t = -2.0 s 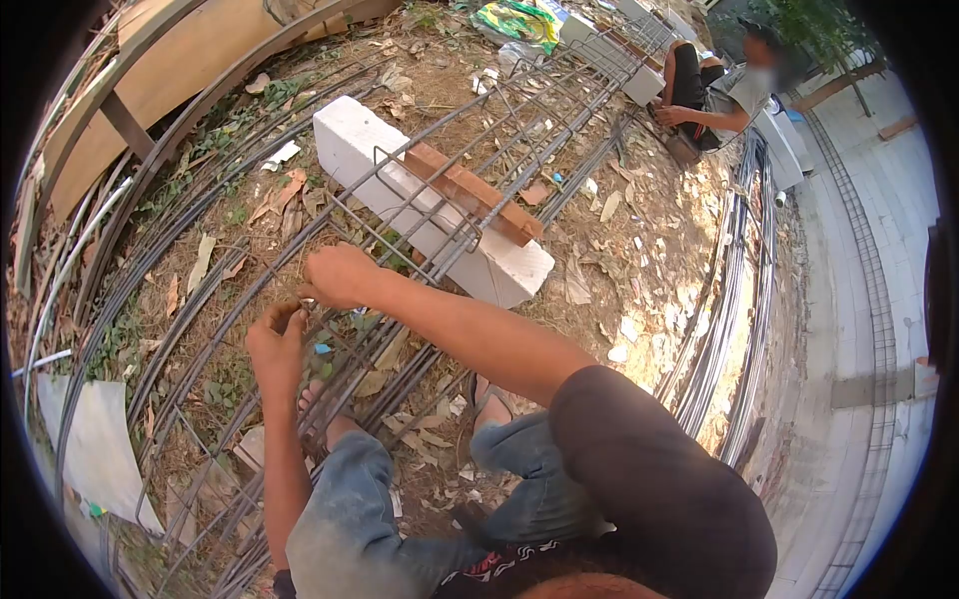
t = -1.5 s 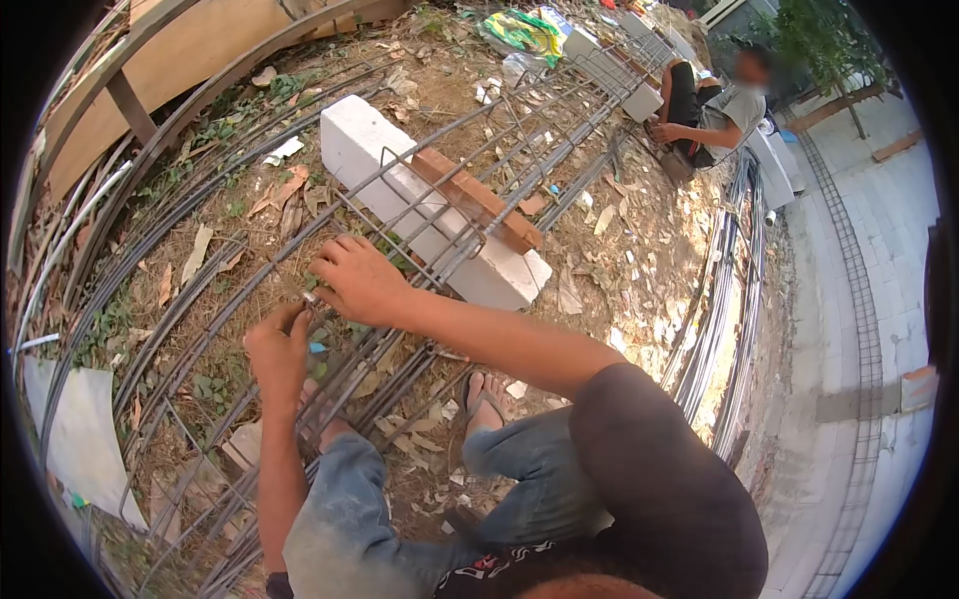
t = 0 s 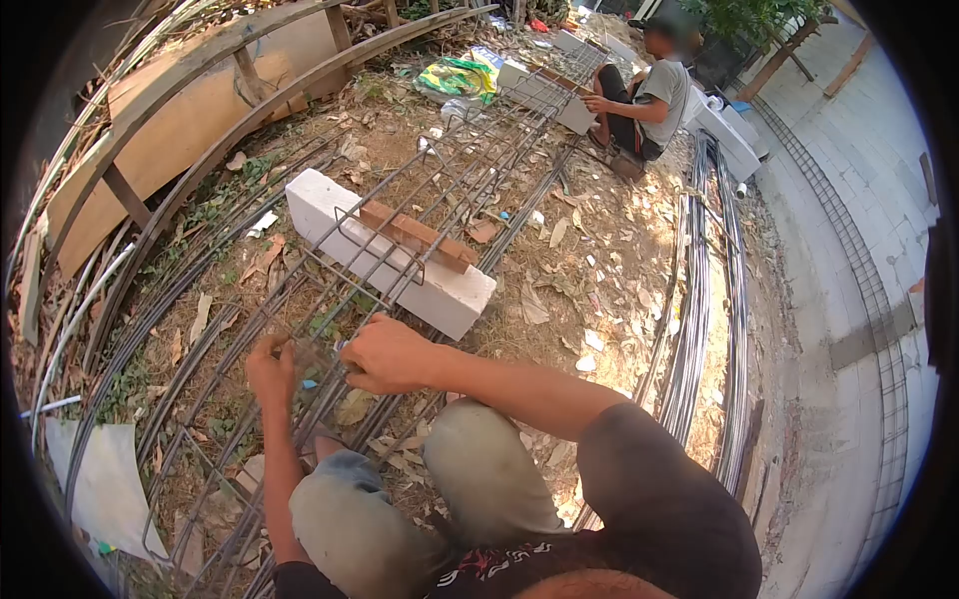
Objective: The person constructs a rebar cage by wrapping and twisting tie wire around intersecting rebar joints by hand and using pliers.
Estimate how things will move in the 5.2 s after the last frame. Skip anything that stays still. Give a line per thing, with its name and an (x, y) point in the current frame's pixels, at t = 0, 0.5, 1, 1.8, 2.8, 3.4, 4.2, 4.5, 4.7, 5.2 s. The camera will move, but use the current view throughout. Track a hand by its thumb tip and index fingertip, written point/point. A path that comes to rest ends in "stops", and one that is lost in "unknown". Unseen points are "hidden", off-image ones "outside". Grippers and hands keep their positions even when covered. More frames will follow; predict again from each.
thin tie wire: (318, 344) (349, 361) (392, 376) (409, 383) (301, 345) (288, 337) (447, 307) (334, 285) (312, 297) (266, 322)
left hand: (288, 345)/(284, 339) (288, 341)/(283, 337) (289, 342)/(284, 338) (289, 342)/(283, 337) (288, 344)/(284, 341) (288, 345)/(284, 342) (297, 341)/(280, 333) (330, 291)/(301, 275) (245, 258)/(255, 275) (283, 361)/(265, 315)
right hand: (360, 376)/(366, 364) (417, 392)/(418, 379) (497, 405)/(497, 401) (546, 415)/(543, 414) (314, 348)/(322, 340) (299, 326)/(303, 323) (578, 299)/(571, 290) (529, 409)/(529, 405) (492, 396)/(493, 386) (446, 379)/(440, 360)

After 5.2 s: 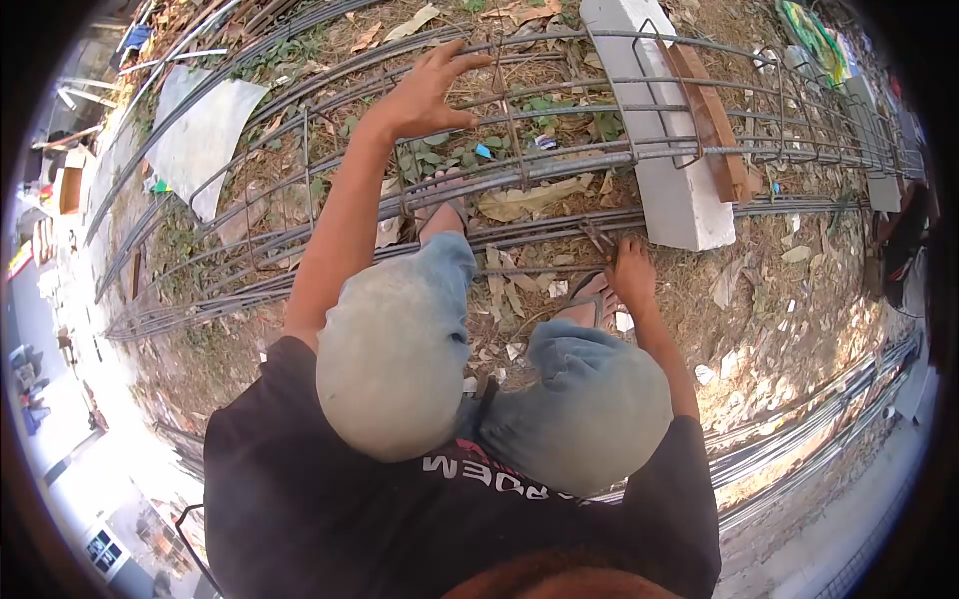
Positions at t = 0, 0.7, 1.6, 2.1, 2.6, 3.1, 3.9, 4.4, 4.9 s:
pliers with black and orange handles: (604, 246) (681, 253) (551, 53) (515, 66) (516, 82) (520, 60) (514, 68) (491, 56) (489, 58)
thin tie wire: (487, 63) (487, 45) (472, 35) (477, 45) (472, 39) (465, 40) (469, 50) (461, 45) (453, 41)
right hand: (610, 264)/(622, 244) (664, 253)/(656, 260) (576, 51)/(539, 31) (526, 51)/(517, 40) (532, 74)/(519, 54) (521, 51)/(529, 37) (524, 81)/(547, 56) (496, 27)/(496, 10) (500, 34)/(485, 21)

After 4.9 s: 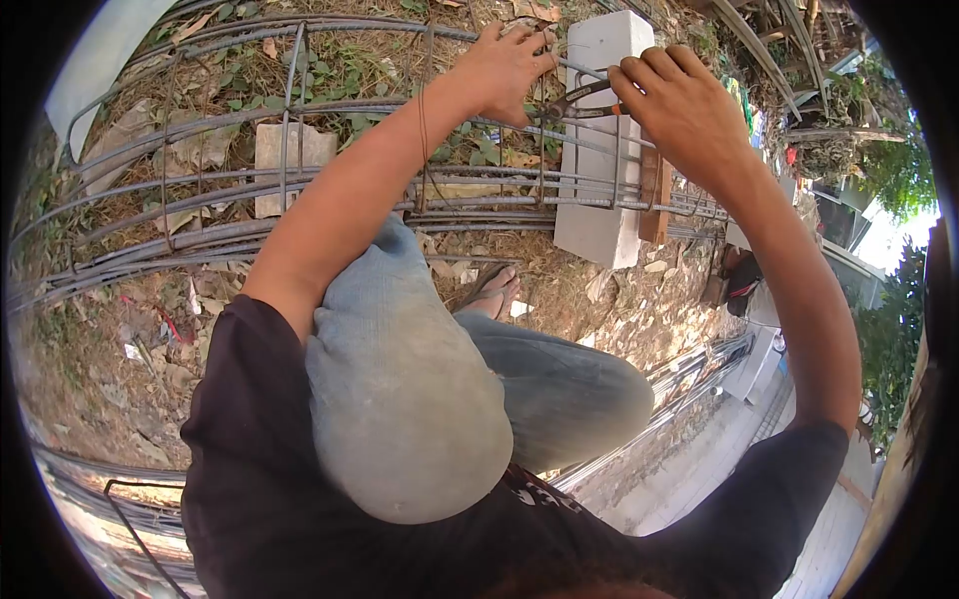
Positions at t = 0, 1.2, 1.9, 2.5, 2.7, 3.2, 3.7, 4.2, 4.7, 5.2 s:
pliers with black and orange handles: (593, 100) (608, 125) (606, 148) (580, 181) (513, 151) (485, 160) stops
thin tie wire: (517, 30) (545, 94) (574, 92) (620, 121) (635, 132) (675, 163) (656, 99) (673, 123) (631, 107) hidden
left hand: (512, 110)/(550, 58) (544, 92)/(515, 101) (565, 111)/(538, 104) outside (856, 205)/(822, 191) (823, 200)/(801, 170) (848, 148)/(829, 110) (852, 186)/(835, 152) (855, 146)/(830, 111) (803, 171)/(793, 150)
right hand: (634, 102)/(632, 83) (637, 139)/(659, 139) (628, 171)/(632, 182) (605, 254)/(597, 244) (540, 213)/(542, 200) (584, 168)/(580, 167) (591, 117)/(586, 115) (606, 130)/(604, 130) (565, 120)/(564, 118) (546, 100)/(544, 81)

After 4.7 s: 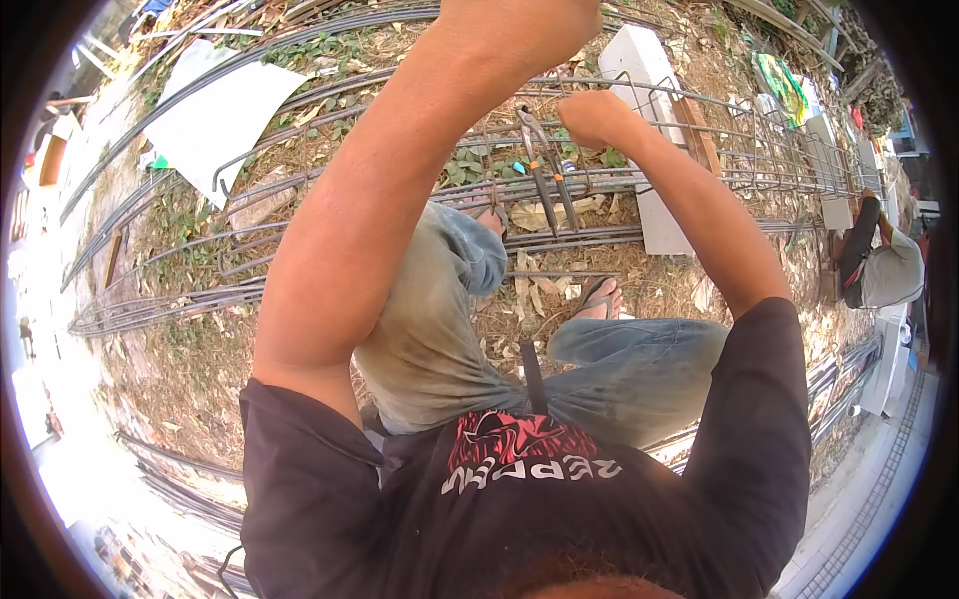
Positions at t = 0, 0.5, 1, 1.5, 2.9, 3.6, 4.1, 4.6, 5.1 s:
thin tie wire: (575, 72) hidden hidden hidden (732, 166) (768, 160) (798, 178) (760, 211) (829, 366)
left hand: outside (625, 20)/(621, 17) (610, 20)/(607, 10) (804, 149)/(758, 114) (747, 43)/(758, 75) outside/(801, 11) (790, 63)/(802, 119) unknown
right hand: (579, 115)/(580, 115) (554, 104)/(551, 93) (578, 83)/(570, 67) (714, 73)/(703, 63) (751, 234)/(759, 213) (774, 247)/(741, 250) (789, 233)/(782, 222) (743, 320)/(720, 306) (881, 356)/(878, 325)

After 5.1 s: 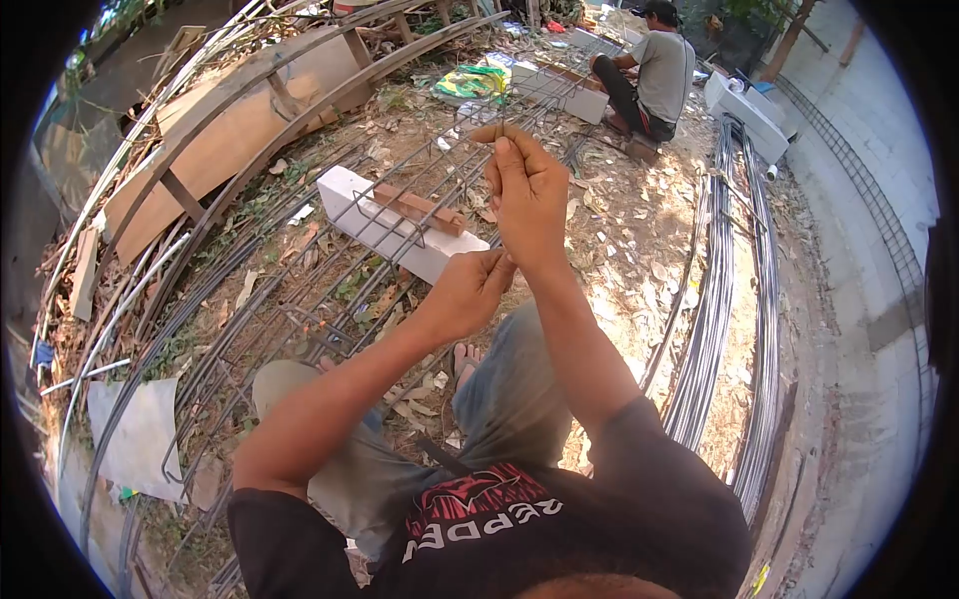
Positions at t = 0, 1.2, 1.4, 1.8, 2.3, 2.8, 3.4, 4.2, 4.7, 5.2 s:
thin tie wire: (502, 210) (438, 183) (399, 197) (355, 237) (351, 238) (352, 239) (355, 243) (351, 236) (355, 228) (354, 224)
left hand: (510, 252)/(494, 277) (310, 184)/(312, 180) (308, 227)/(306, 219) (324, 231)/(321, 223) (323, 222)/(315, 230) (346, 233)/(350, 249) (342, 240)/(344, 258) (345, 239)/(344, 236) stops
right hand: (498, 143)/(475, 140) (493, 169)/(475, 164) (430, 187)/(416, 186) (378, 232)/(370, 231) (369, 243)/(363, 239) (369, 241)/(359, 236) (374, 241)/(369, 240) (365, 237)/(360, 235) (362, 216)/(364, 212) (357, 213)/(353, 206)

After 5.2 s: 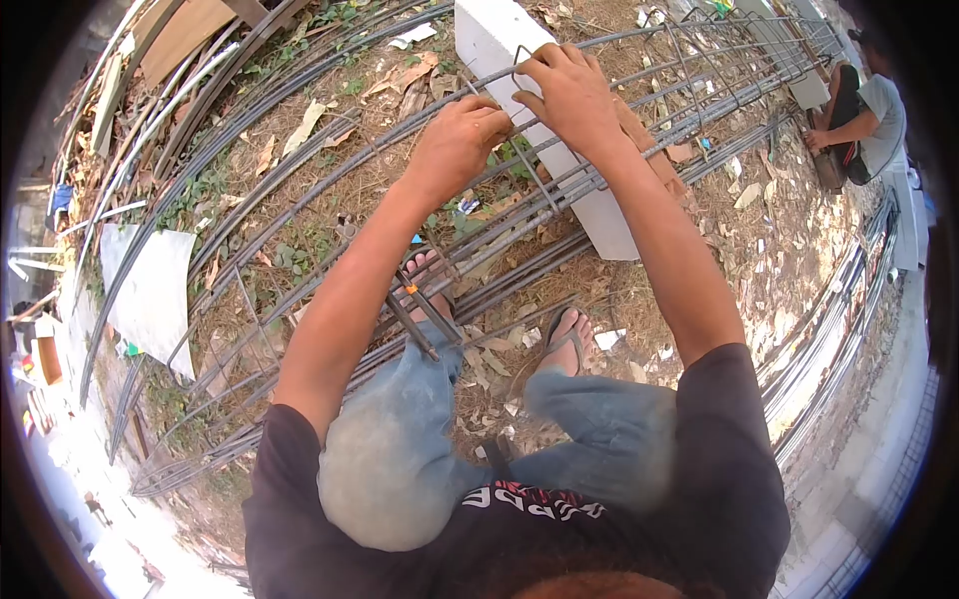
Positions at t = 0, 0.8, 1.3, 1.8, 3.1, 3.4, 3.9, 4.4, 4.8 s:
thin tie wire: (517, 117) (526, 133) (522, 141) (532, 181) (522, 147) (529, 147) (517, 136) (517, 159) (516, 135)
right hand: (528, 98)/(526, 82) (557, 148)/(540, 125) (557, 170)/(558, 163) (564, 239)/(583, 234) (663, 431)/(665, 408) (662, 228)/(674, 192) (540, 146)/(554, 149) (538, 196)/(555, 193) (534, 141)/(544, 135)

